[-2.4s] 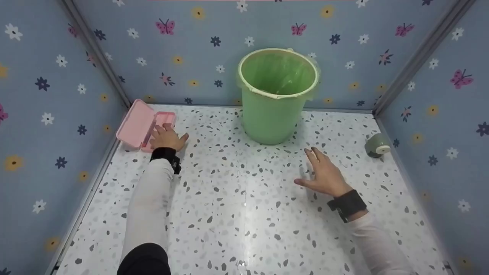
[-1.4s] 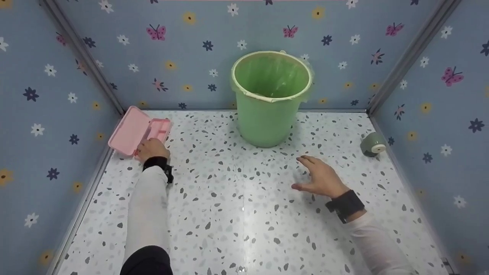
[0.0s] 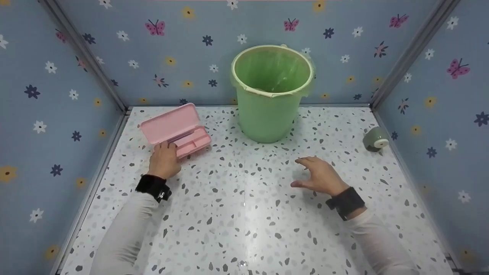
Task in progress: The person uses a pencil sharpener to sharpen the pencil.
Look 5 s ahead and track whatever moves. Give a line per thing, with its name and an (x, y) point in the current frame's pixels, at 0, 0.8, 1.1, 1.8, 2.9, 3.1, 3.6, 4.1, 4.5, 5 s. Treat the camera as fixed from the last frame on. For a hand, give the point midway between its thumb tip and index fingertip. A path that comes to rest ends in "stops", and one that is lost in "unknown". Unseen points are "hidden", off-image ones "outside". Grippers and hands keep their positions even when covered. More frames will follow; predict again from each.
pink pencil case: (176, 134) (217, 142) (235, 147) (264, 159) (263, 168) stops
purple pencil: (180, 137) (219, 145) (236, 151) (262, 162) (263, 176) (263, 176) (263, 174) (265, 170) (266, 171) (262, 170)
left hand: (171, 152) (202, 162) (217, 167) (243, 175) (244, 181) (246, 180) (253, 167) (256, 168) (256, 170) (251, 168)
right hand: (289, 169) (285, 162) (280, 160) (270, 163) (267, 173) (266, 173) (271, 172) (272, 169) (270, 169) (272, 161)

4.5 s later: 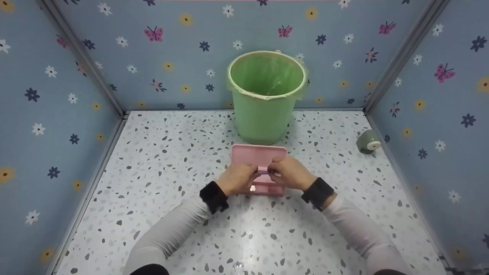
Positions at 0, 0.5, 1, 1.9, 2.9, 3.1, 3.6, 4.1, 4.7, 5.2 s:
purple pencil: (261, 173) (257, 171) (254, 170) (251, 169) (252, 170) (252, 170) (250, 171) stops
green hand-crank pencil sharpener: (368, 142) (368, 142) (368, 142) (368, 142) (367, 140) (366, 141) (365, 141) (365, 140) (362, 141) (350, 137)
left hand: (251, 172) (247, 170) (245, 169) (242, 168) (242, 169) (242, 169) (240, 170) stops
right hand: (266, 170) (267, 163) (279, 158) (320, 137) (358, 131) (356, 130) (358, 133) (357, 133) (357, 135) (344, 129)

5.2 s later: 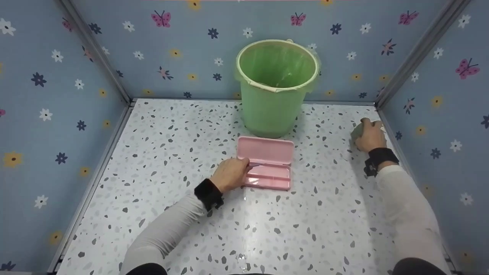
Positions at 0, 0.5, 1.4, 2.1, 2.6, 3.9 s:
purple pencil: (253, 165) (255, 165) (261, 164) (266, 164) (265, 164) (289, 165)
green hand-crank pencil sharpener: (361, 134) (338, 136) (317, 154) (316, 161) (316, 162) (316, 165)
left hand: (243, 165) (245, 165) (251, 163) (256, 164) (255, 163) (279, 164)
right hand: (355, 124) (331, 129) (306, 149) (305, 160) (304, 160) (307, 164)

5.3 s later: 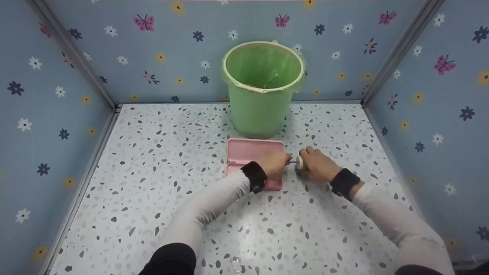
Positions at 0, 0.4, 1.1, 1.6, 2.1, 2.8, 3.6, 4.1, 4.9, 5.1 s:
left hand: (280, 163) (280, 163) (282, 162) (283, 162) (286, 163) (291, 156) (306, 165) stops
right hand: (295, 164) (295, 162) (296, 161) (294, 161) (294, 160) (298, 157) (319, 173) (319, 165) (319, 153) (317, 151)

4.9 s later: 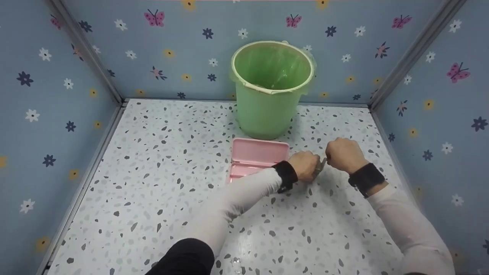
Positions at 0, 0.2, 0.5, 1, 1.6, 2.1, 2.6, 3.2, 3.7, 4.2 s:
right hand: (325, 157) (323, 154) (320, 155) (319, 165) (318, 173) (319, 176) (317, 179) (322, 178) (323, 169) (323, 162)

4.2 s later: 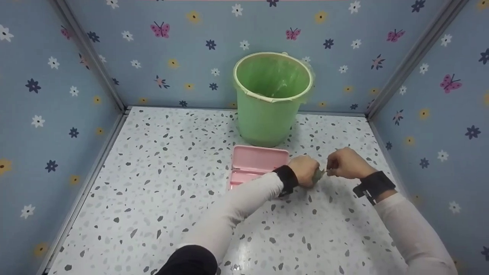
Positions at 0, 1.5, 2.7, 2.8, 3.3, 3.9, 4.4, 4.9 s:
right hand: (323, 169) (316, 170) (317, 186) (317, 186) (321, 182) (323, 174) (321, 170) (321, 165)

